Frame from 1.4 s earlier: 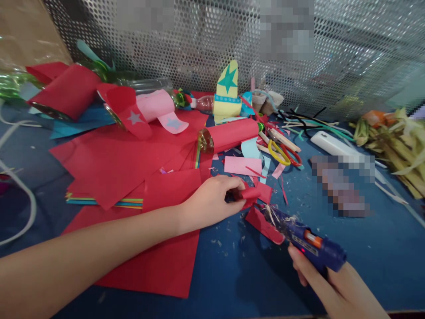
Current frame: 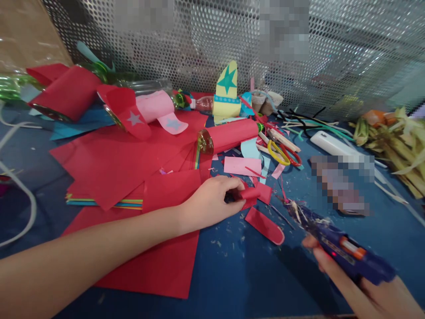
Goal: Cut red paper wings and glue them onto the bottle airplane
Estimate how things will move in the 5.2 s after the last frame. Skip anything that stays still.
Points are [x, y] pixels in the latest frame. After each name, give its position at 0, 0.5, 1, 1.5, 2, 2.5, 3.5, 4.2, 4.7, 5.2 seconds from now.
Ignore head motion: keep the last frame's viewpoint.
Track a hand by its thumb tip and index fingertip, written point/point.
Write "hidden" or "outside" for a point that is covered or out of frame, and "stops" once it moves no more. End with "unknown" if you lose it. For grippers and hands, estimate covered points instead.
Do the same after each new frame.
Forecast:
blue hot glue gun: hidden [311, 214] [319, 217] [320, 208] stops
rounded red paper strip: [264, 226] [264, 226] [264, 226] [265, 224] [269, 201] [270, 231] [276, 210] [268, 211] [263, 212] [262, 213]
folded red paper tail piece: [250, 195] [247, 189] [245, 186] [245, 184] [245, 184] [246, 187] [248, 190] [246, 187] stops
left hand: [241, 201]/[242, 201] [239, 198]/[243, 184] [237, 192]/[240, 182] [238, 191]/[241, 169] [239, 191]/[243, 171] [241, 195]/[246, 174] [237, 193]/[248, 193] [237, 194]/[248, 197] [236, 195]/[247, 198] [234, 197]/[245, 205]

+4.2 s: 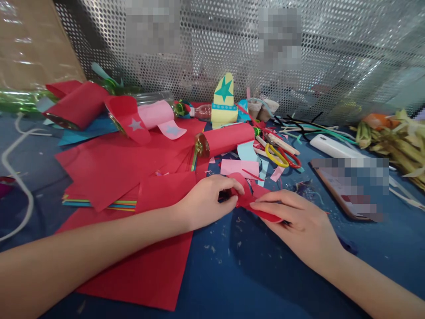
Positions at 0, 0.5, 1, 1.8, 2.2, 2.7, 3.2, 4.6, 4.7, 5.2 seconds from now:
rounded red paper strip: [264, 213] [259, 214] [258, 215] [258, 220] [258, 220] [253, 224] [250, 220] [249, 222] [254, 217] [254, 220]
folded red paper tail piece: [242, 189] [242, 189] [242, 189] [242, 188] [243, 189] [255, 186] [259, 190] [263, 187] [269, 181] [261, 186]
left hand: [233, 196]/[244, 198] [232, 197]/[244, 200] [230, 200]/[242, 208] [232, 201]/[241, 208] [231, 198]/[245, 190] [239, 199]/[249, 177] [241, 203]/[248, 189] [242, 203]/[247, 195] [237, 191]/[243, 185] [208, 152]/[199, 127]
right hand: [264, 209]/[251, 209] [259, 209]/[248, 210] [258, 210]/[247, 212] [264, 209]/[246, 205] [279, 203]/[258, 193] [266, 202]/[260, 201] [270, 202]/[266, 200] [264, 203]/[259, 203] [267, 200]/[262, 199] [269, 201]/[261, 201]

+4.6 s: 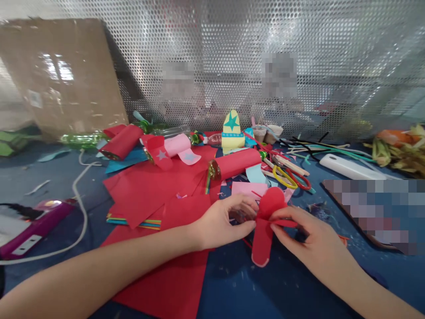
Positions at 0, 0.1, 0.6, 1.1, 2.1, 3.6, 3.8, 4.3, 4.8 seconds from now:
rounded red paper strip: [262, 243] [266, 238] [265, 241] [268, 245] [268, 248] [266, 229] [276, 224] [230, 198] [229, 203]
folded red paper tail piece: [272, 208] [277, 203] [270, 207] [269, 209] [268, 211] [274, 204] [280, 185] [227, 166] [220, 173]
red-wrapped bottle airplane with light blue wings: [238, 163] [238, 163] [236, 162] [238, 165] [238, 165] [235, 165] [233, 163] [242, 182] [238, 182]
left hand: [253, 223]/[257, 215] [248, 212]/[253, 206] [221, 176]/[213, 154] [220, 182]/[218, 156] [222, 179]/[218, 161] [221, 179]/[215, 159] [219, 172]/[214, 158] [222, 204]/[222, 175] [220, 205]/[219, 175]
right hand: [275, 224]/[269, 224] [277, 221]/[272, 220] [279, 222]/[271, 222] [279, 222]/[270, 222] [279, 225]/[269, 226] [281, 216]/[275, 215] [282, 198]/[279, 198] [232, 174]/[230, 175] [228, 181]/[224, 182]

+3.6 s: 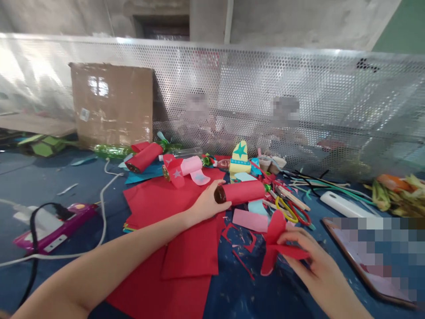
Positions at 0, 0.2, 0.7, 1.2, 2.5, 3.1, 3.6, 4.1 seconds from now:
blue hot glue gun: [328, 266] [328, 266] [328, 266] [328, 266] [328, 266] hidden hidden [314, 254]
rounded red paper strip: [269, 261] [278, 256] [238, 224] [236, 229] [231, 220] [223, 213] [215, 208] [215, 211]
folded red paper tail piece: [277, 236] [283, 219] [238, 194] [230, 199] [228, 194] [225, 188] [221, 184] [221, 187]
red-wrapped bottle airplane with light blue wings: [243, 192] [242, 190] [246, 209] [241, 207] [247, 201] [243, 201] stops
left hand: [229, 204]/[226, 185] [229, 198]/[225, 184] [230, 229]/[231, 201] [227, 230]/[228, 201] [225, 205]/[226, 201] [225, 196]/[223, 198] [219, 192]/[218, 194] [219, 193]/[219, 196]
right hand: [283, 249]/[278, 248] [285, 231]/[282, 231] [242, 203]/[239, 202] [236, 208]/[233, 208] [280, 223]/[286, 223] unknown

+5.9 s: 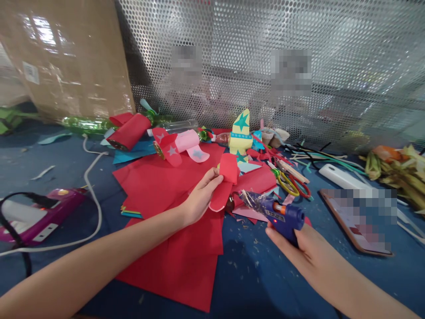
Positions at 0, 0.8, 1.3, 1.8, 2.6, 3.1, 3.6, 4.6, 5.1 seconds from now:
blue hot glue gun: [282, 215] [293, 211] [328, 242] [317, 243] stops
rounded red paper strip: [220, 196] [220, 196] [220, 193] [240, 201] [260, 193] [241, 200] [238, 199] [241, 203] [240, 202]
folded red paper tail piece: [228, 168] [229, 168] [227, 165] [237, 164] [249, 164] [236, 172] [233, 173] stops
red-wrapped bottle airplane with light blue wings: [254, 183] [254, 183] [254, 183] [254, 183] [245, 185] stops
left hand: [226, 176]/[225, 179] [226, 175]/[224, 179] [225, 172]/[222, 178] [232, 179]/[234, 179] [235, 207]/[229, 180] [231, 206]/[228, 177] [231, 206]/[229, 176] [228, 205]/[230, 187] [228, 206]/[230, 187]
right hand: [271, 229]/[272, 238] [281, 224]/[289, 245] [321, 250]/[327, 235] [293, 212]/[287, 193] [255, 173]/[252, 172] [244, 182]/[242, 183] [241, 182]/[239, 183] [237, 185]/[237, 184] [235, 185]/[237, 185]

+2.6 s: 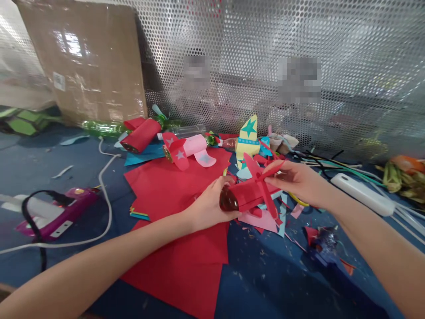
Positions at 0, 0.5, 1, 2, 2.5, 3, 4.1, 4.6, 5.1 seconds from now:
rounded red paper strip: [269, 201] [248, 207] [245, 206] [248, 210] [247, 210] [248, 211] [245, 199] [238, 206] [242, 215]
folded red paper tail piece: [258, 171] [243, 179] [240, 179] [238, 182] [238, 181] [240, 182] [239, 175] [238, 178] [245, 188]
red-wrapped bottle airplane with light blue wings: [252, 192] [254, 190] [255, 191] [255, 193] [254, 193] [255, 192] [260, 185] [259, 189] [265, 193]
left hand: [242, 214]/[236, 186] [238, 213]/[235, 183] [238, 213]/[237, 182] [235, 212]/[237, 193] [235, 212]/[237, 193] [239, 199]/[237, 195] [238, 214]/[232, 175] [227, 206]/[234, 178] [228, 209]/[240, 183]
right hand: [264, 181]/[260, 179] [252, 189]/[249, 190] [248, 188]/[246, 190] [245, 192]/[245, 191] [242, 192]/[244, 192] [241, 191]/[245, 190] [293, 191]/[278, 175] [293, 195]/[282, 179] [290, 191]/[281, 180]

